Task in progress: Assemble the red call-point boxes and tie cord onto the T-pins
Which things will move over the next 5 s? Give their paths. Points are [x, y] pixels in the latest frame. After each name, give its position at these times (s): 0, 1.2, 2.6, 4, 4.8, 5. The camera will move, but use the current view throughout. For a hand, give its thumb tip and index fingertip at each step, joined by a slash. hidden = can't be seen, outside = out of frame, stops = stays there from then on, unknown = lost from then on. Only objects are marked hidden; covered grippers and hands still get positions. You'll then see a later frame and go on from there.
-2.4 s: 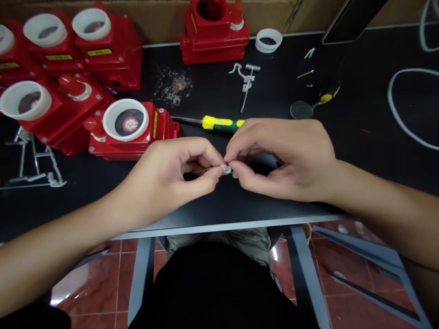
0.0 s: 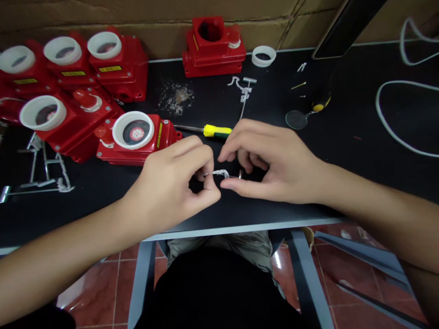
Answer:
white cord: [221, 173] [233, 162] hidden [228, 154] [214, 157] [216, 163]
metal T-pin: [233, 176] [229, 170] hidden [250, 177] hidden hidden
left hand: [205, 172]/[206, 185] [204, 165]/[204, 178] [217, 173]/[211, 185] [223, 170]/[226, 180] [240, 167]/[213, 178] [230, 169]/[215, 188]
right hand: [221, 186]/[222, 167] [237, 159]/[253, 161] [221, 172]/[222, 177] [229, 142]/[229, 147] [226, 173]/[218, 167] [231, 187]/[223, 183]

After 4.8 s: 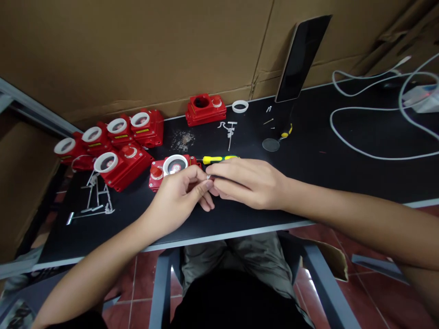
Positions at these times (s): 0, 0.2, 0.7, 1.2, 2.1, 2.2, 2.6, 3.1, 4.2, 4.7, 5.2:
white cord: [209, 177] [211, 181] [216, 188] [220, 195] [220, 192] [220, 192] [219, 186] [219, 186] [217, 183] [218, 184] [216, 179]
left hand: [224, 182]/[210, 192] [220, 184]/[212, 198] [215, 187]/[217, 196] [220, 197]/[222, 203] [214, 193]/[215, 202] [214, 192]/[216, 198] [218, 190]/[218, 190] [216, 189]/[216, 192] [219, 189]/[217, 191] [216, 186]/[215, 190] [215, 182]/[214, 187]
right hand: [216, 186]/[212, 183] [221, 195]/[218, 194] [219, 185]/[215, 185] [222, 194]/[228, 200] [225, 194]/[224, 199] [222, 191]/[230, 199] [222, 187]/[229, 192] [219, 192]/[223, 187] stops

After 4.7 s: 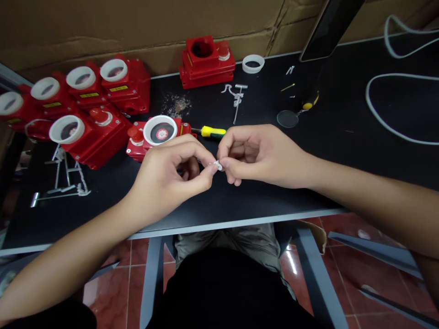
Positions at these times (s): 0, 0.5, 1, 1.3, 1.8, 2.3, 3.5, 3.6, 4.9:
white cord: [218, 165] [216, 160] [218, 163] [218, 166] [221, 157] [223, 159] [221, 166] [223, 165] [222, 163]
left hand: [215, 169]/[215, 173] [215, 163]/[213, 170] [218, 167]/[215, 167] [220, 170]/[218, 173] [224, 162]/[224, 166] [220, 164]/[223, 161] [220, 169]/[221, 171] [225, 167]/[221, 171] [223, 170]/[224, 173]
right hand: [215, 178]/[225, 165] [217, 175]/[223, 169] [220, 177]/[227, 173] [221, 177]/[227, 174] [206, 179]/[234, 168] [203, 178]/[239, 168] [220, 178]/[237, 174] [221, 174]/[238, 174] [227, 160]/[232, 166]

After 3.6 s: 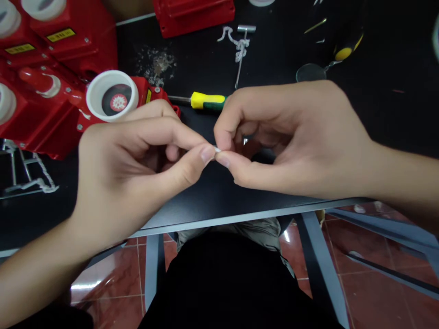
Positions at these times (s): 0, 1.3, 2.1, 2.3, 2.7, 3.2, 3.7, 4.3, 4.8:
white cord: [217, 150] [217, 146] [221, 154] [222, 156] [224, 155] [224, 151] [224, 138] [223, 122] [207, 131]
left hand: [221, 153]/[215, 159] [219, 157]/[220, 161] [233, 156]/[223, 172] [237, 155]/[220, 172] [221, 159]/[216, 170] [214, 151]/[214, 169] [209, 169]/[220, 145] [209, 145]/[227, 147] [205, 136]/[235, 127]
right hand: [215, 163]/[240, 164] [224, 142]/[231, 151] [231, 142]/[236, 160] [229, 147]/[236, 159] [228, 150]/[238, 158] [242, 150]/[248, 151] unknown

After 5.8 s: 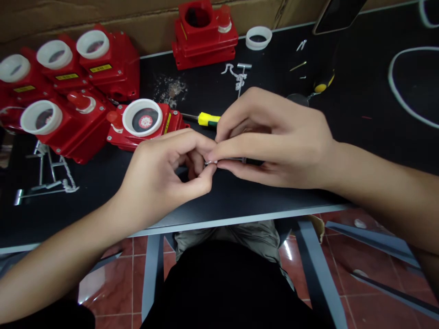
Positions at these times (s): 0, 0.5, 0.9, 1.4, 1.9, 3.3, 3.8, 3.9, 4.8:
white cord: [211, 163] [217, 145] [217, 143] [221, 141] [222, 140] [216, 160] [218, 158] stops
metal T-pin: [235, 160] [225, 157] [224, 157] [228, 158] [239, 159] hidden hidden hidden hidden
left hand: [214, 167]/[218, 169] [200, 155]/[210, 152] [196, 153]/[202, 155] [202, 158]/[200, 158] [203, 161]/[211, 165] [214, 166]/[219, 171] [219, 163]/[220, 166] [219, 163]/[219, 166] [217, 159]/[218, 164]
right hand: [224, 157]/[211, 161] [229, 143]/[229, 147] [234, 137]/[223, 144] [245, 127]/[226, 135] [237, 124]/[232, 131] [223, 154]/[220, 159] [219, 153]/[223, 158] [219, 155]/[225, 160] [218, 154]/[232, 154]

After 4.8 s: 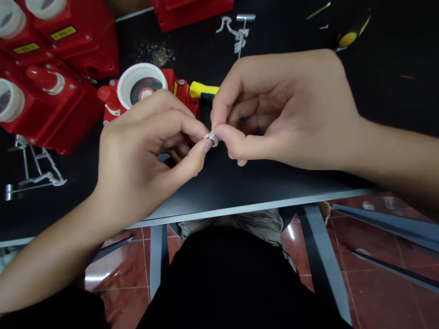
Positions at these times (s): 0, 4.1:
left hand: [210, 142]/[211, 148] [203, 140]/[202, 149]
right hand: [211, 136]/[226, 133] [206, 155]/[220, 141]

